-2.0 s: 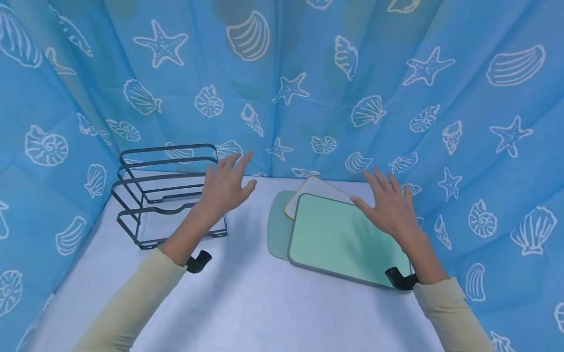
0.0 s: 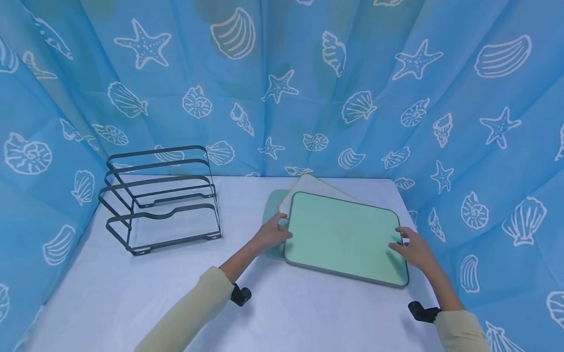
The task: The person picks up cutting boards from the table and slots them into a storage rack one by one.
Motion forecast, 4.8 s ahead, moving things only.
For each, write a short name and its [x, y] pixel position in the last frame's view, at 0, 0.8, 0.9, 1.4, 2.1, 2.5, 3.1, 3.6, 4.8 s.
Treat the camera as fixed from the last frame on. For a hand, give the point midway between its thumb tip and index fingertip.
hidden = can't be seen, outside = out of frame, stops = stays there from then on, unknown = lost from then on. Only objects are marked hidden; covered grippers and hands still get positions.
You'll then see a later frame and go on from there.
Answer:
large green cutting board with gray rim: [345, 238] [344, 237] [345, 237] [344, 240] [341, 246] [338, 242] [325, 229] [317, 218] [269, 177]
left hand: [294, 223] [297, 218] [296, 219] [294, 218] [290, 225] [285, 225] [270, 210] [255, 201] [193, 175]
right hand: [393, 235] [399, 240] [398, 240] [396, 245] [394, 252] [393, 247] [385, 236] [381, 225] [350, 181]

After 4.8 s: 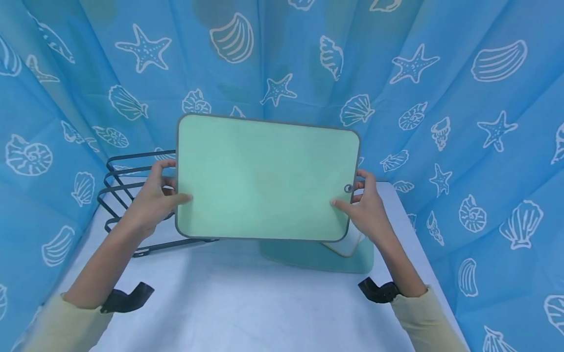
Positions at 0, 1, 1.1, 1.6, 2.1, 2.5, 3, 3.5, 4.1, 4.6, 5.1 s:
large green cutting board with gray rim: [266, 179] [210, 149] [206, 146] [185, 129] [164, 111] [156, 108] [147, 105] [143, 110] [145, 121] [148, 130] [153, 136]
left hand: [192, 177] [140, 155] [137, 151] [116, 136] [91, 119] [86, 116] [81, 116] [80, 121] [84, 130] [89, 138] [93, 144]
right hand: [347, 184] [301, 147] [297, 145] [279, 125] [259, 112] [249, 109] [239, 106] [233, 108] [231, 118] [231, 125] [232, 132]

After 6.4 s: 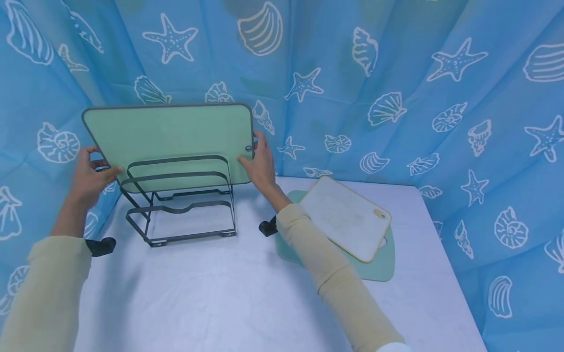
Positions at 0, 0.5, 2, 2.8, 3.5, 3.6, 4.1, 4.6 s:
large green cutting board with gray rim: [175, 150] [176, 158] [176, 164] stops
left hand: [128, 157] [131, 166] [109, 164] [191, 164] [258, 198] [262, 200] [285, 212] [296, 210]
right hand: [251, 145] [251, 153] [262, 155] [299, 167] [327, 190] [330, 194] [350, 208] [367, 221]

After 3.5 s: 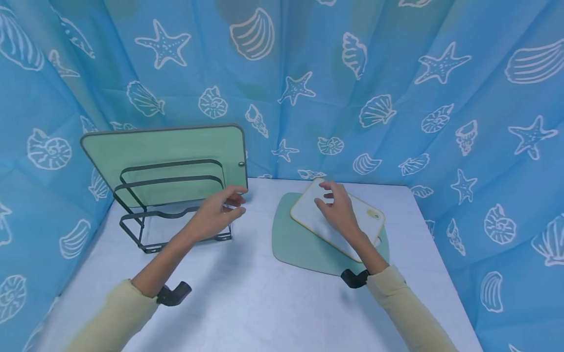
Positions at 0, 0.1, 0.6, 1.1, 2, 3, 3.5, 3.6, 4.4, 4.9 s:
left hand: [253, 200] [257, 202] [280, 214] [291, 212] [302, 202] [304, 206] [302, 209] [301, 209] [298, 205] [294, 199]
right hand: [321, 191] [324, 195] [344, 209] [361, 222] [380, 232] [372, 233] [375, 232] [375, 232] [376, 229] [380, 219]

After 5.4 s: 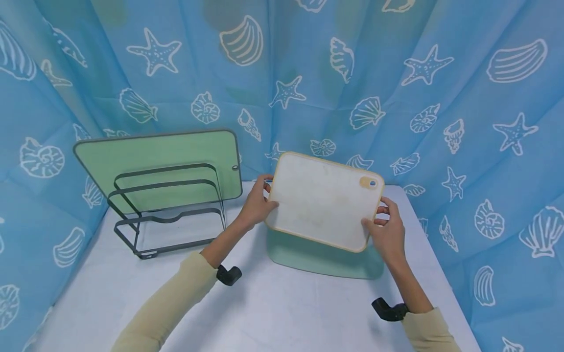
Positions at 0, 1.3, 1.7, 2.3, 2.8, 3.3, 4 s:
white cutting board with yellow rim: [324, 201] [274, 165] [248, 160] [210, 149] [186, 140] [172, 133] [163, 136]
left hand: [280, 189] [222, 164] [199, 161] [159, 153] [138, 147] [124, 140] [118, 144]
right hand: [374, 206] [334, 166] [313, 159] [281, 148] [260, 137] [246, 129] [237, 131]

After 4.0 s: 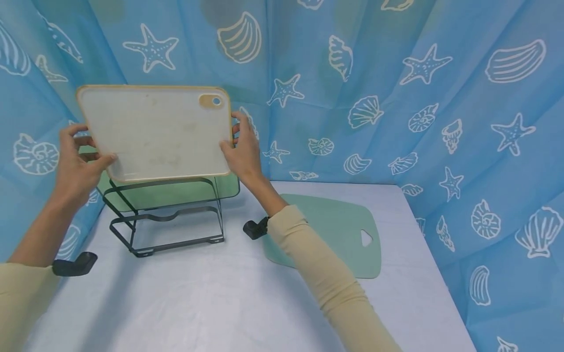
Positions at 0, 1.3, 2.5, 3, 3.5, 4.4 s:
white cutting board with yellow rim: [159, 134] [158, 157] [159, 171] [161, 178] [162, 184] [163, 191]
left hand: [114, 141] [115, 161] [118, 176] [120, 182] [127, 189] [131, 196]
right hand: [234, 129] [227, 147] [226, 160] [226, 165] [227, 171] [227, 178]

